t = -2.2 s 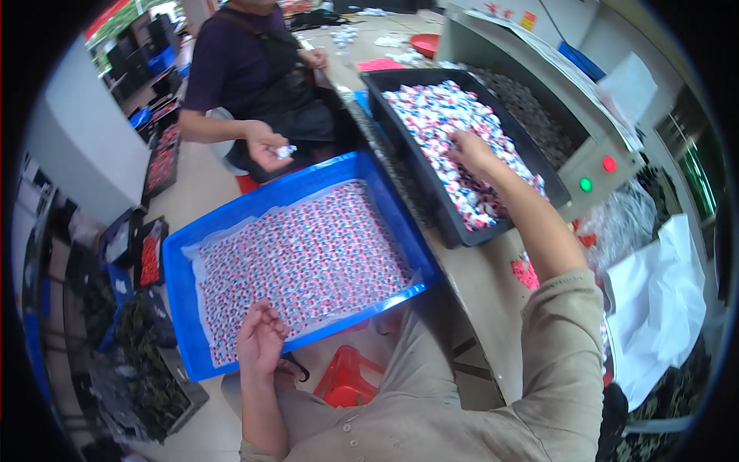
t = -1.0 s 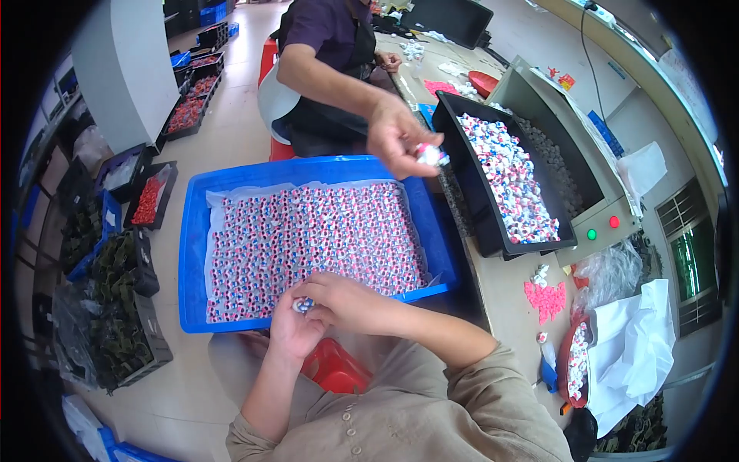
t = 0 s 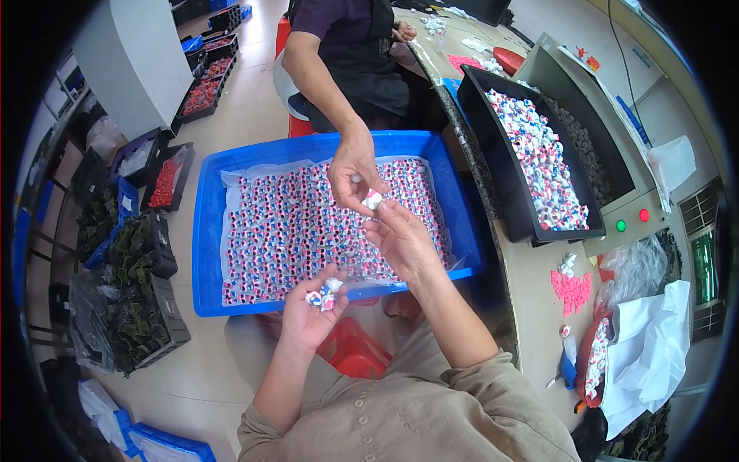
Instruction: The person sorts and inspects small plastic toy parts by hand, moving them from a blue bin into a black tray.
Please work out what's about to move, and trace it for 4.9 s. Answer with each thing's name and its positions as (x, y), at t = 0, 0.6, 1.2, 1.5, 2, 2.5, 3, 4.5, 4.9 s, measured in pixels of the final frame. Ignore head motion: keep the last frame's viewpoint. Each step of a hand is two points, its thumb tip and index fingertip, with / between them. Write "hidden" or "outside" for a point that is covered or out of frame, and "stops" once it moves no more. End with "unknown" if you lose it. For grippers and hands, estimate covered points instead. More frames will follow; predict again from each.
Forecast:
handful of small white, pink and blue toy figures: (323, 295) (322, 297) (330, 272) (369, 250) (346, 269) (358, 282) (349, 289) (208, 251) (208, 253)
small white and pink toy figure: (373, 200) (396, 213) (502, 260) (564, 340) (589, 385) (573, 415) stops
left hand: (317, 282)/(332, 268) (317, 285)/(333, 269) (325, 263)/(341, 249) (367, 239)/(379, 237) (344, 255)/(361, 246) (359, 271)/(374, 261) (339, 265)/(358, 267) (195, 251)/(200, 242) (191, 250)/(204, 250)
right hand: (387, 204)/(376, 203) (405, 216)/(397, 209) (511, 267)/(500, 253) (560, 346)/(562, 321) (584, 383)/(585, 380) (586, 412)/(592, 411) (392, 287)/(389, 275) (246, 215)/(250, 202) (225, 228)/(220, 211)

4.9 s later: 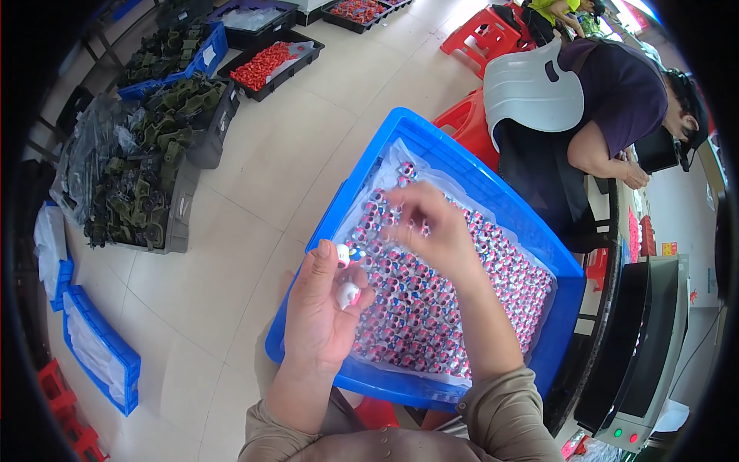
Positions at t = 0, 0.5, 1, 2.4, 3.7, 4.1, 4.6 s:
handful of small white, pink and blue toy figures: (349, 275) (360, 283) (360, 258) hidden hidden hidden hidden
left hand: (318, 248)/(337, 257) (341, 261)/(348, 249) (338, 253)/(353, 246) (336, 271)/(346, 240) (408, 438)/(419, 429) (375, 390)/(379, 380) (385, 397)/(389, 385)
right hand: (383, 240)/(387, 205) (401, 189)/(410, 174) (389, 189)/(397, 176) (394, 168)/(390, 162) (508, 369)/(521, 346) (505, 371)/(514, 341) (499, 370)/(505, 337)

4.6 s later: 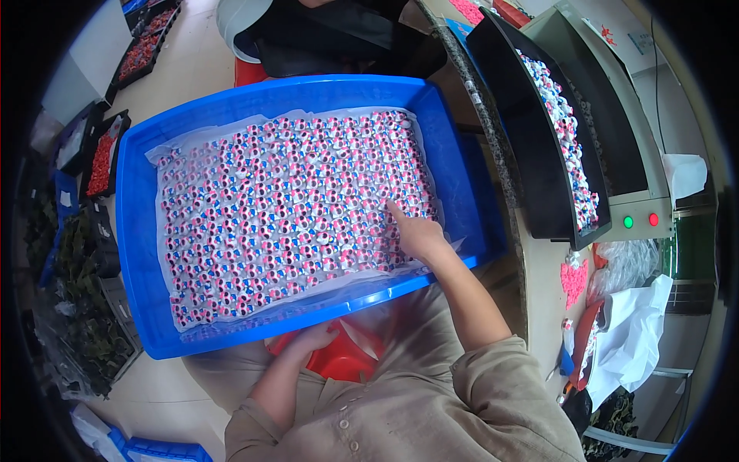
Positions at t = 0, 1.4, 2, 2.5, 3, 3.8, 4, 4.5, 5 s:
left hand: (341, 335)/(339, 321) (348, 332)/(344, 316) (351, 331)/(348, 313) (353, 327)/(352, 314) (353, 325)/(357, 307) (364, 315)/(367, 301) (365, 314)/(369, 298) (368, 312)/(371, 297) (355, 316)/(363, 302)
right hand: (411, 238)/(392, 202) (355, 256)/(330, 221) (332, 252)/(301, 218) (310, 255)/(280, 228) (294, 252)/(256, 227) (255, 266)/(220, 252) (250, 268)/(216, 256) (235, 271)/(203, 263) (210, 274)/(191, 268)

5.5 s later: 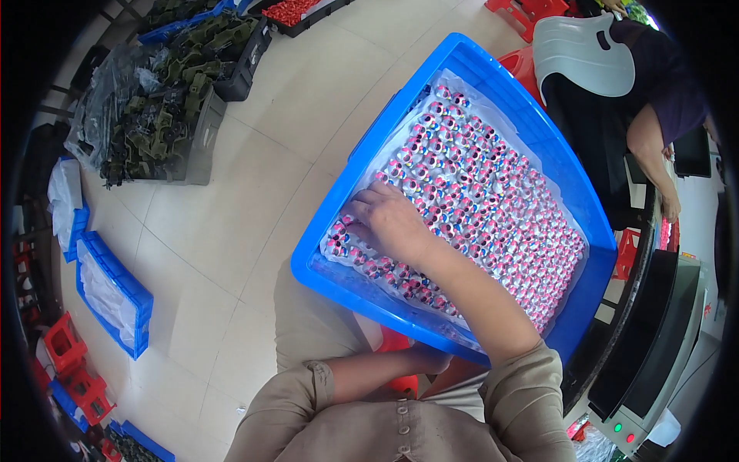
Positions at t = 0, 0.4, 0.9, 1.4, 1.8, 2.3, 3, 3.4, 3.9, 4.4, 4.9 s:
right hand: (352, 229)/(351, 214) (358, 230)/(351, 216) (364, 238)/(350, 225) (349, 242)/(339, 228) (351, 241)/(339, 236) (382, 204)/(378, 186) (409, 146)/(415, 121) (432, 109)/(441, 93) (471, 115)/(467, 97) (448, 113)/(441, 97) (433, 113)/(423, 108)

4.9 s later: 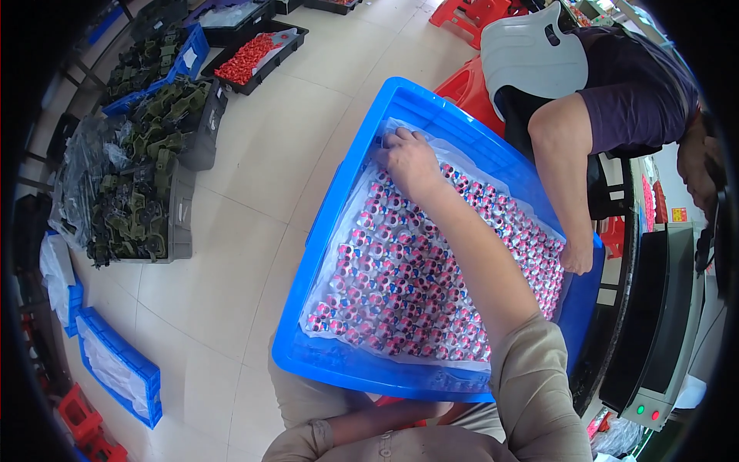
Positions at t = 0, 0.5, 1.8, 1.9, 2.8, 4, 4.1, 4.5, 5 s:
handful of white, pink and blue toy cat figures: hidden hidden hidden hidden (627, 348) (669, 353) (666, 348) (533, 351) (367, 293)
right hand: (389, 163)/(380, 159) (373, 161)/(373, 156) (625, 356)/(622, 359) (620, 355)/(615, 358) (627, 347)/(624, 340) (669, 371)/(679, 356) (668, 367)/(683, 348) (562, 354)/(569, 326) (463, 227)/(448, 212)

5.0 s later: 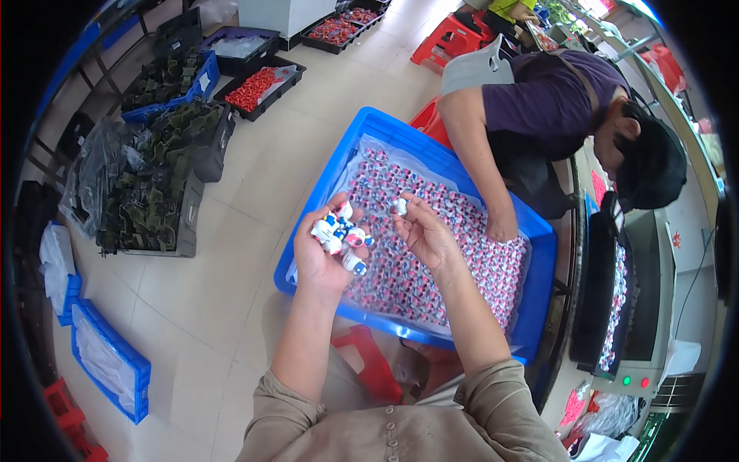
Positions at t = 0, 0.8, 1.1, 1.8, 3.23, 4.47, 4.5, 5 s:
handful of white, pink and blue toy cat figures: (342, 237) (312, 226) (312, 226) hidden (327, 228) stops
small white toy cat figure: (400, 207) (371, 156) (368, 157) hidden hidden hidden hidden hidden
left hand: (324, 211)/(344, 198) (290, 207)/(308, 188) (289, 206)/(309, 188) unknown
right hand: (412, 204)/(403, 196) (372, 161)/(375, 159) (373, 162)/(373, 159) (373, 162)/(371, 154) (358, 177)/(359, 164) (365, 172)/(376, 155) (365, 173)/(375, 156) (364, 171)/(364, 160)

